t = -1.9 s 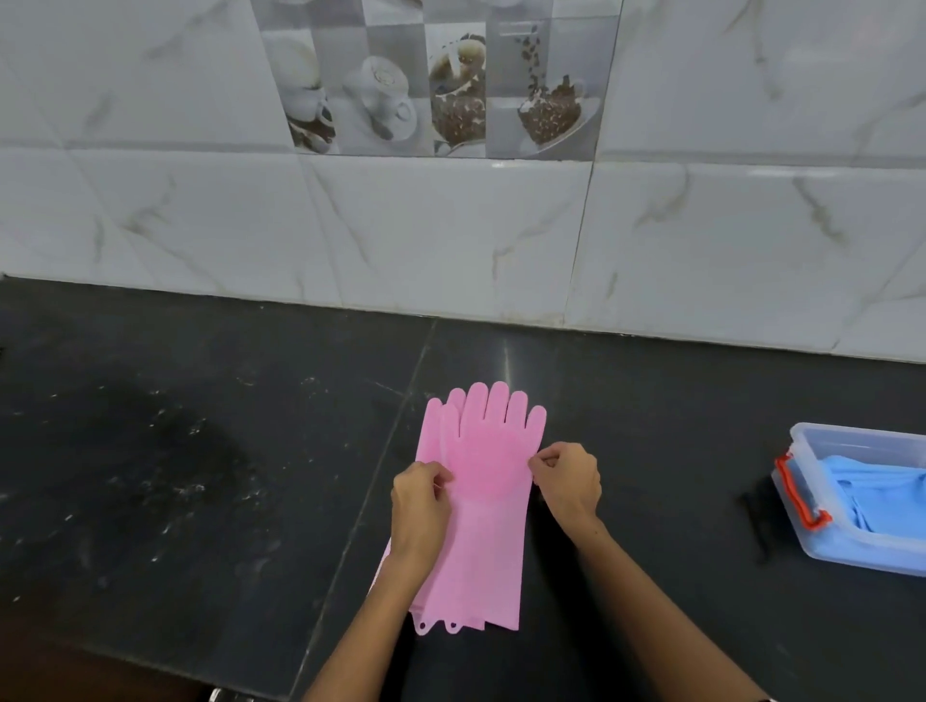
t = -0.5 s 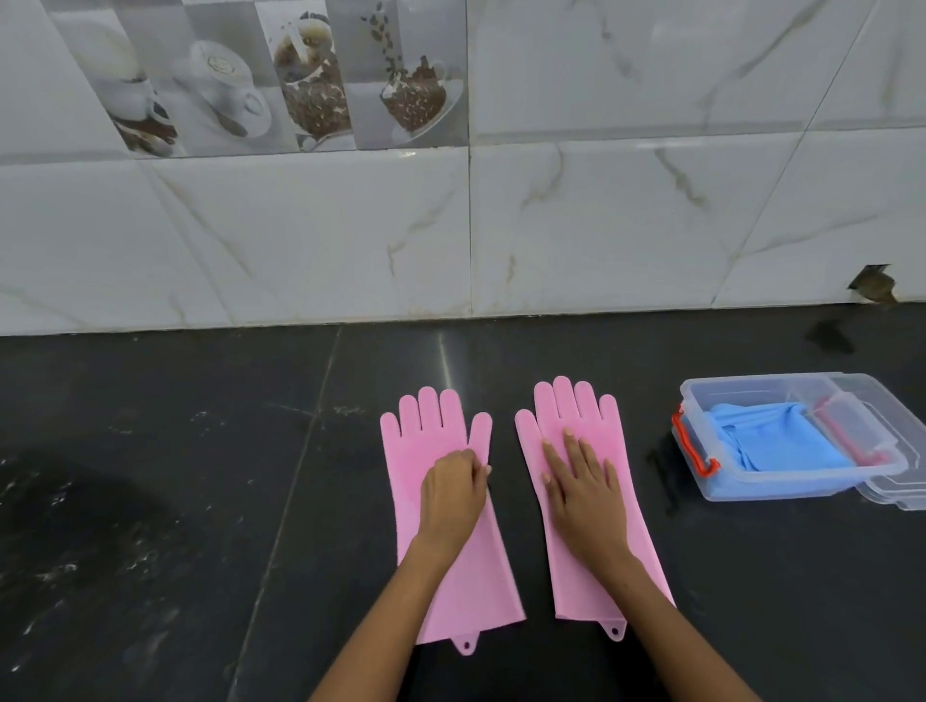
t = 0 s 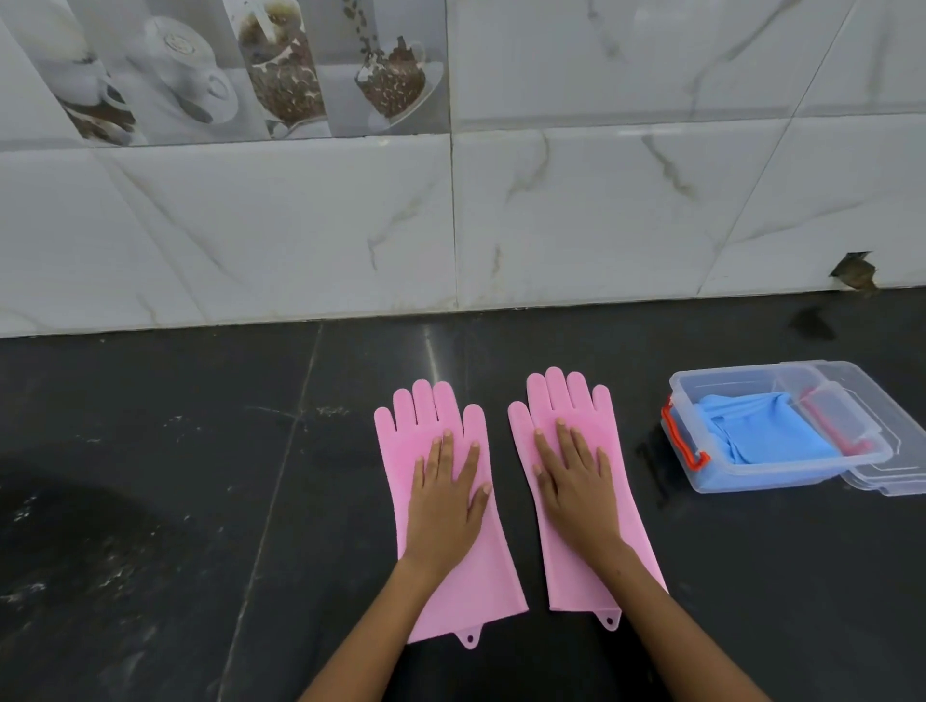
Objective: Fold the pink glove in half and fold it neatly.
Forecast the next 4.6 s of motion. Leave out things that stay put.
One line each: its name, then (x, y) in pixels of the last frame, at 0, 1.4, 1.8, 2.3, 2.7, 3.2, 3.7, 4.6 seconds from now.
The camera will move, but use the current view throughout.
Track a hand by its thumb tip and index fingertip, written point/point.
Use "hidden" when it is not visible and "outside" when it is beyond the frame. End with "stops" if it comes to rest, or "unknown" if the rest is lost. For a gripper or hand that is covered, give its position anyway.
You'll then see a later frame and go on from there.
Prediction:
pink rubber glove: (582, 499) (582, 499) (581, 511) (584, 511) (479, 489) (451, 519) (439, 508) (432, 507)
left hand: (481, 477)/(468, 433) (513, 450)/(509, 437) (638, 442)/(625, 442) (589, 425)/(592, 422) (424, 439)/(420, 432) (407, 459)/(396, 464) (378, 445)/(376, 446) (390, 525)/(385, 509)
right hand: (539, 465)/(542, 425) (624, 522)/(632, 508) (641, 551)/(648, 542) (636, 547)/(634, 529) (456, 558)/(453, 522) (497, 451)/(499, 450) (471, 425)/(476, 421) (480, 542)/(485, 532)

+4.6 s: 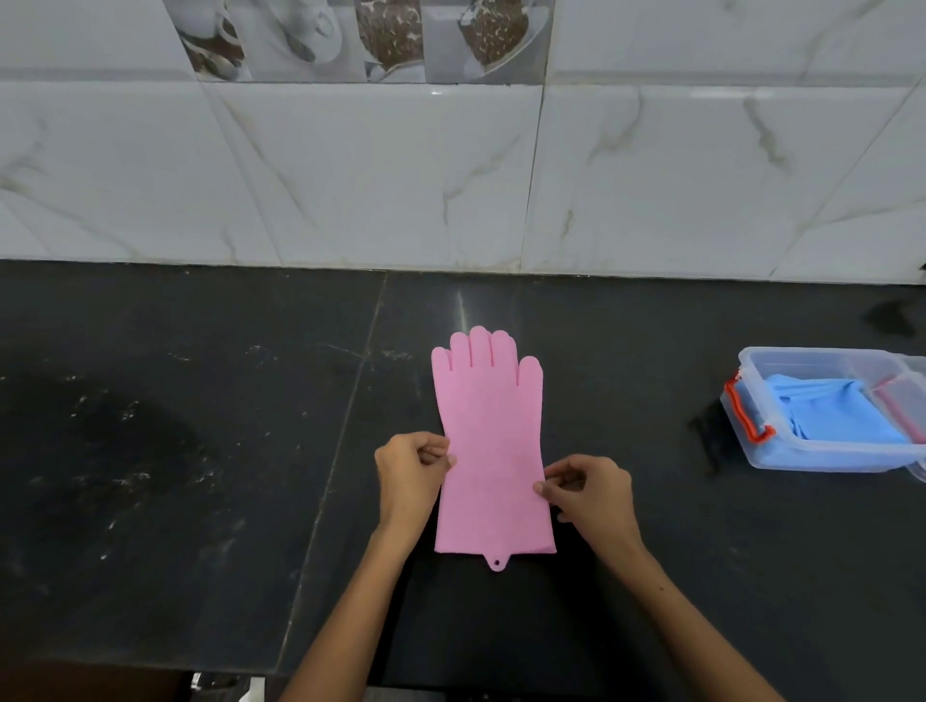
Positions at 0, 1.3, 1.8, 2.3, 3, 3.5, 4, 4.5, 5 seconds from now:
pink rubber glove: (492, 449) (490, 451) (491, 449) (497, 453) (500, 462) (503, 462) (503, 449) (503, 428) (498, 404)
left hand: (453, 460)/(449, 445) (453, 389)/(442, 373) (448, 457)/(441, 453) (451, 471)/(449, 467) (431, 465)/(459, 442) unknown
right hand: (537, 484)/(542, 476) (546, 380)/(554, 381) (528, 482)/(537, 478) (540, 488)/(544, 477) (553, 473)/(527, 455) (550, 481)/(536, 461) (552, 461)/(538, 451) (553, 453)/(545, 400) (543, 389)/(548, 392)

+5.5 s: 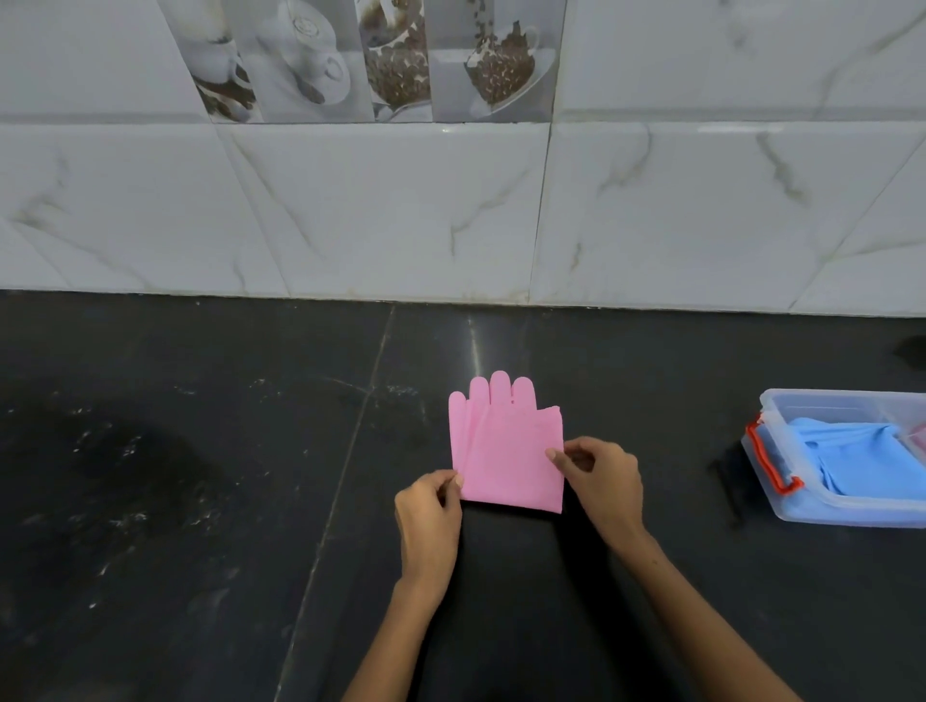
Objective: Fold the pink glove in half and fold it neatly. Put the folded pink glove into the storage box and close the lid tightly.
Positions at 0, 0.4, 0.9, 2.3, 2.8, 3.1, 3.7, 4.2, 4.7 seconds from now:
pink rubber glove: (508, 452) (504, 448) (506, 446) (540, 469) (584, 484) (582, 483) (588, 483) (591, 486) (597, 486)
left hand: (458, 477)/(464, 472) (464, 477)/(457, 498) (466, 445)/(459, 456) (530, 478)/(521, 462) (573, 460)/(586, 426) (583, 500)/(577, 464) (569, 460)/(573, 426) (514, 485)/(519, 425) (525, 488)/(520, 441)
right hand: (552, 449)/(558, 449) (539, 436)/(550, 442) (544, 432)/(556, 421) (606, 483)/(589, 484) (613, 480)/(606, 443) (594, 469)/(604, 428) (613, 465)/(612, 429) (648, 493)/(649, 463) (658, 488)/(660, 455)

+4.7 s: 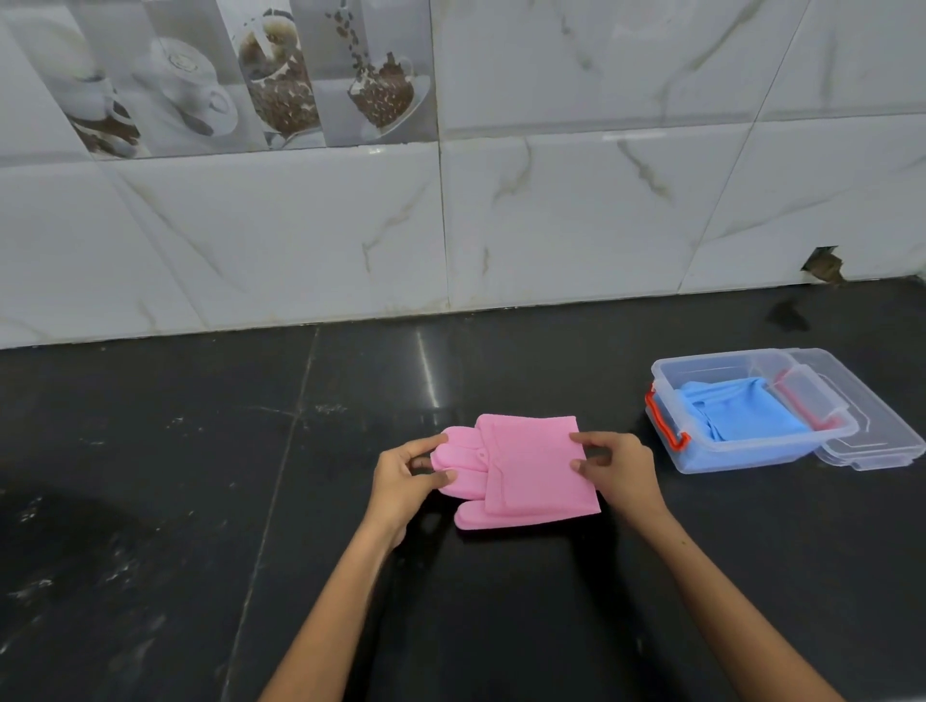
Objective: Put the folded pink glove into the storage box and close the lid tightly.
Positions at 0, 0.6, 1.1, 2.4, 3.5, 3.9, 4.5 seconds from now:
pink rubber glove: (521, 470) (740, 392) (777, 391) (727, 400) (757, 398) stops
clear plastic box lid: (854, 410) (854, 410) (854, 410) (854, 410) (832, 406) (893, 464) (867, 474)
left hand: (452, 483)/(445, 439) (663, 397)/(645, 348) (714, 400)/(690, 362) (723, 426)/(704, 382) (913, 482)/(922, 456) (868, 517)/(902, 501) outside/(880, 442)
right hand: (574, 463)/(574, 432) (800, 382)/(788, 353) (824, 377)/(809, 351) (742, 428)/(725, 384) (919, 480)/(891, 449) outside outside

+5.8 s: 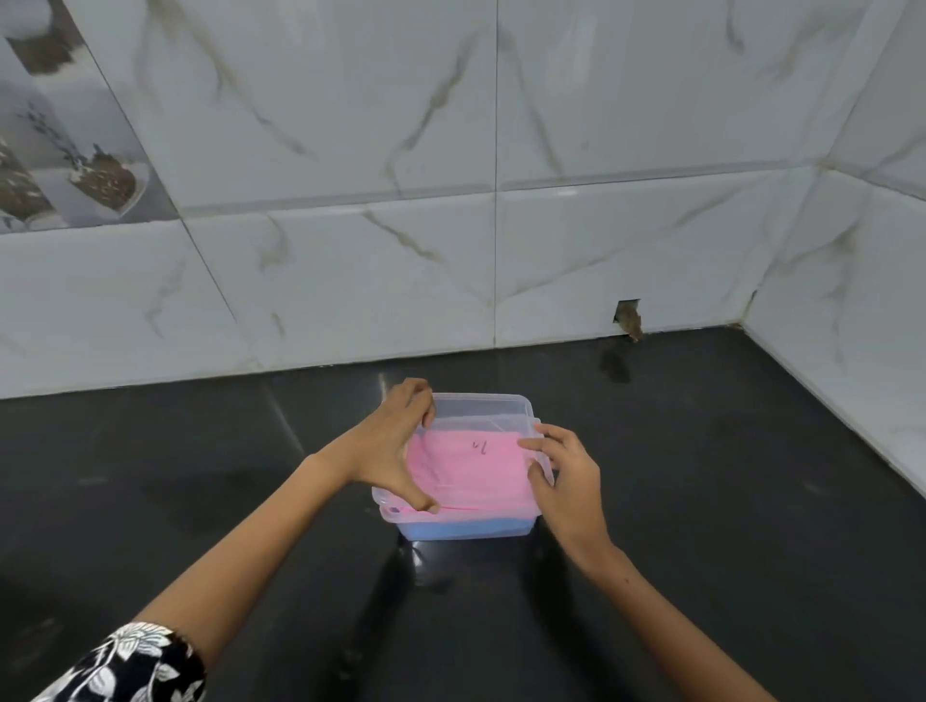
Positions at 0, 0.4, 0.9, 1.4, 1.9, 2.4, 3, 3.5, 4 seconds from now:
left hand: (434, 507)/(423, 428) (440, 525)/(437, 439) (406, 464)/(384, 444) (397, 464)/(390, 455) (451, 457)/(446, 416) (501, 467)/(482, 423) (503, 466)/(483, 422) (504, 467)/(483, 422) (487, 454)/(478, 416)
right hand: (535, 464)/(522, 444) (536, 485)/(521, 463) (452, 466)/(452, 431) (451, 469)/(447, 432) (485, 457)/(475, 415) (558, 447)/(550, 448) (538, 439)/(542, 450) (534, 446)/(543, 435) (543, 455)/(550, 425)

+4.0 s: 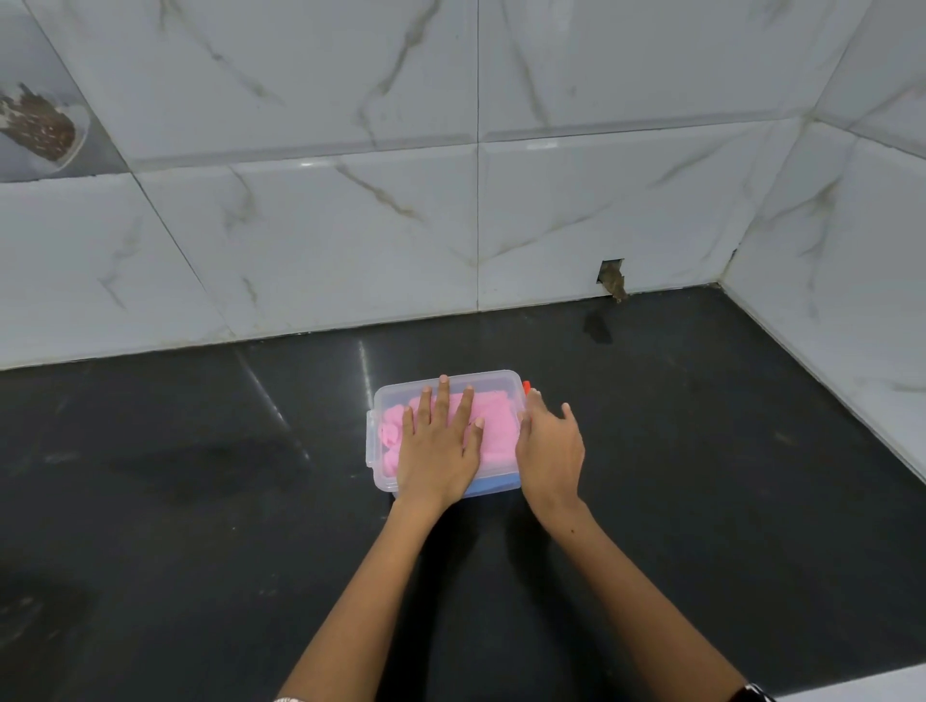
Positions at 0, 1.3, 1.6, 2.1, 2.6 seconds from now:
clear plastic box lid: (451, 431) (454, 431) (457, 430) (456, 430) (432, 433)
left hand: (475, 417)/(464, 379) (315, 429)/(377, 433) (380, 441)/(361, 416) (370, 447)/(366, 414) (407, 470)/(394, 429)
right hand: (531, 416)/(537, 386) (386, 432)/(387, 388) (396, 423)/(387, 386) (414, 412)/(397, 387) (440, 448)/(437, 414)

